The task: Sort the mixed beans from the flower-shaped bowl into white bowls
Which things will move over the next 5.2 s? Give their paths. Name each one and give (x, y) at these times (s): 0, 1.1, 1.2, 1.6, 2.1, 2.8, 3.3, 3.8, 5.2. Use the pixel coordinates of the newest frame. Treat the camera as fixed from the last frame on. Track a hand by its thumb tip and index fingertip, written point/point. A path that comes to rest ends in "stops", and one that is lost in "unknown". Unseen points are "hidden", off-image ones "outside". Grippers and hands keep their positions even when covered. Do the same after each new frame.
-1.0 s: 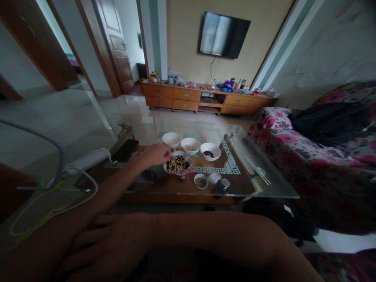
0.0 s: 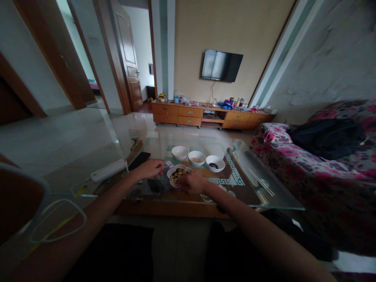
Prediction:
flower-shaped bowl of mixed beans: (179, 175) (173, 181) (175, 179) (183, 173) (183, 173) stops
small purple-handled spoon: (166, 165) hidden hidden hidden hidden (177, 164) (179, 165) stops
left hand: (164, 167)/(162, 172) (161, 165)/(160, 167) (163, 164)/(162, 165) (170, 164)/(169, 164) (176, 163)/(175, 164) (177, 165)/(176, 165) stops
right hand: (184, 186)/(178, 185) (183, 191)/(185, 186) (181, 190)/(185, 186) (192, 181)/(192, 181) (188, 178)/(189, 180) (134, 267)/(134, 256) (138, 259)/(140, 250) unknown

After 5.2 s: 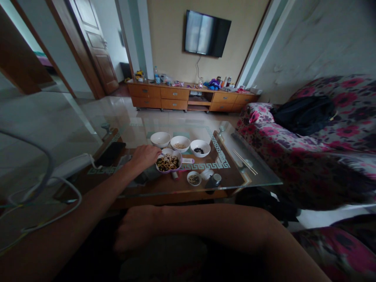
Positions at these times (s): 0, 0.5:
small purple-handled spoon: (163, 154) (168, 140)
left hand: (160, 153)/(160, 154) (165, 141)/(166, 140)
right hand: (117, 259)/(127, 250) (131, 235)/(138, 225)

